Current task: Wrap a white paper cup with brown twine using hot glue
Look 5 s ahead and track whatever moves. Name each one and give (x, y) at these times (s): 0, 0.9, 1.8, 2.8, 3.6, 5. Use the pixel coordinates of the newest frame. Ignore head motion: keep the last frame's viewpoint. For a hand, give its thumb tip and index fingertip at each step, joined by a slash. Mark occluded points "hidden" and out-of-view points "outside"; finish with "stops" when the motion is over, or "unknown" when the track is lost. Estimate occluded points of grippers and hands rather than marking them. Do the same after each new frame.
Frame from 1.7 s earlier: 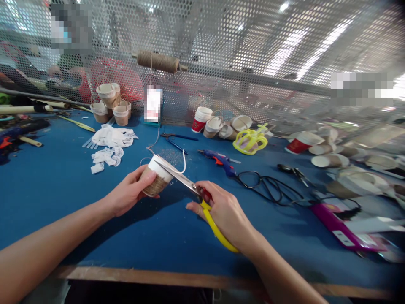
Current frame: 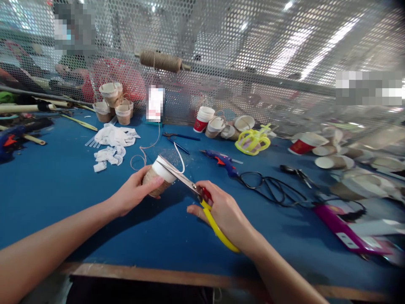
white paper cup rim strip: (180, 158) (181, 155) (178, 154) (171, 159) stops
left hand: (164, 177)/(165, 172) (160, 171)/(164, 175) (160, 174)/(163, 173) (156, 167)/(163, 173) (161, 171)/(162, 170) (157, 167)/(162, 169)

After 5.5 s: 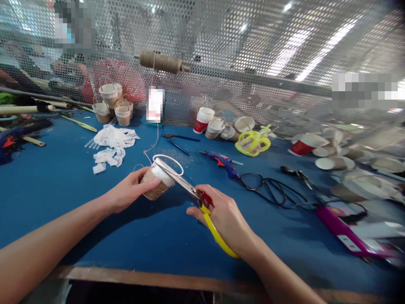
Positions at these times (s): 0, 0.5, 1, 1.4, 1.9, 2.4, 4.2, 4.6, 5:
twine-wrapped white paper cup: (158, 180) (155, 175) (155, 178) (155, 186) (157, 188) (162, 188) (163, 184) stops
red and yellow scissors: (201, 201) (200, 201) (211, 182) (206, 188) (231, 202) stops
white paper cup rim strip: (170, 161) (167, 165) (174, 175) (182, 193) (185, 191) hidden hidden hidden hidden
left hand: (161, 178)/(165, 173) (161, 180)/(163, 172) (151, 167)/(164, 174) (145, 170)/(168, 188) (148, 177)/(167, 188) (161, 196)/(169, 177) (169, 197)/(165, 171) (167, 184)/(165, 170) (169, 189)/(166, 173)
right hand: (186, 207)/(195, 198) (185, 208)/(194, 201) (202, 189)/(209, 178) (210, 194)/(207, 184) (185, 196)/(189, 206) (284, 199)/(230, 204) unknown

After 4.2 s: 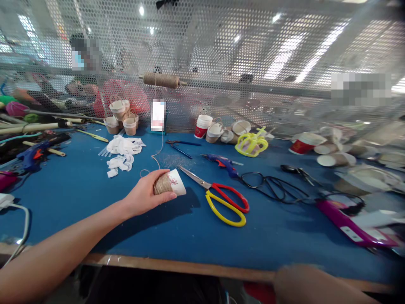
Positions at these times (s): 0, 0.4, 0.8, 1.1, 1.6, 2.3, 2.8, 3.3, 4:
twine-wrapped white paper cup: (169, 184) (167, 181) (168, 183) (168, 182) (172, 183) (186, 164) (179, 171) (178, 178) (175, 187)
brown twine strand: (156, 155) (156, 155) (156, 155) (156, 155) (156, 155) (160, 166) (158, 155) (159, 152) (159, 152)
left hand: (175, 195)/(170, 173) (172, 182)/(170, 172) (174, 186)/(171, 175) (174, 195)/(168, 169) (174, 195)/(169, 169) (164, 183)/(162, 190) (163, 167)/(162, 175) (180, 192)/(181, 161) (174, 198)/(179, 167)

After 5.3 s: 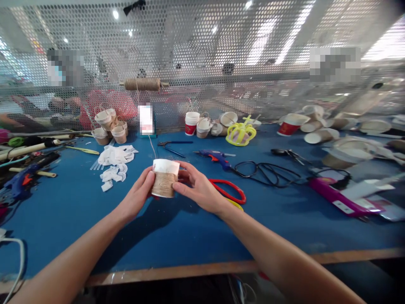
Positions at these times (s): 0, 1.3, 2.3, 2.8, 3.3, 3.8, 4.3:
twine-wrapped white paper cup: (165, 178) (165, 180) (173, 202) (166, 194) (166, 190) (164, 189) (163, 189)
blue hot glue gun: (215, 157) (215, 157) (206, 146) (205, 173) (197, 173) (201, 186) (202, 189)
left hand: (154, 170)/(163, 169) (161, 188)/(158, 187) (166, 210)/(170, 210) (163, 201)/(165, 198) (164, 196)/(164, 197) stops
right hand: (173, 186)/(171, 165) (174, 203)/(175, 196) (203, 154)/(204, 155) (196, 186)/(200, 188) (190, 187)/(196, 193) (193, 196)/(200, 205) (194, 196)/(198, 201)

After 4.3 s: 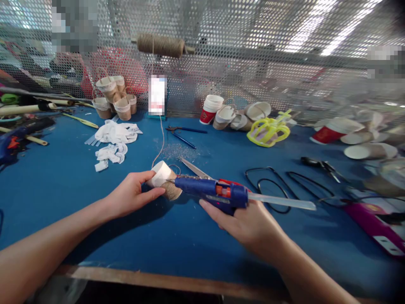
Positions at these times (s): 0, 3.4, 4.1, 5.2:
right hand: (204, 198)/(207, 205) (206, 196)/(214, 207) stops

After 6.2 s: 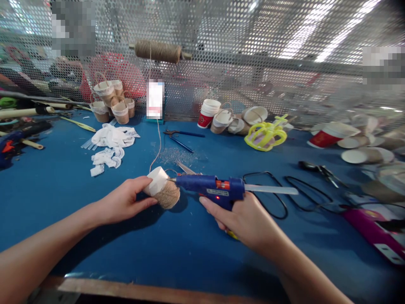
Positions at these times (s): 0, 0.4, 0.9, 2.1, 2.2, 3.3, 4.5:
twine-wrapped white paper cup: (163, 187) (162, 188) (162, 187) (163, 186) (163, 186) (167, 197) (170, 210)
blue hot glue gun: (214, 187) (214, 191) (210, 198) (217, 169) (219, 163) (220, 169) (220, 169)
brown twine strand: (158, 152) (158, 152) (158, 152) (158, 152) (158, 152) (159, 168) (169, 169)
right hand: (199, 197)/(216, 214) (199, 200)/(215, 217) (197, 207)/(204, 214) (207, 176)/(213, 178) (212, 169)/(215, 173) (186, 191)/(188, 196) (187, 195)/(188, 203)

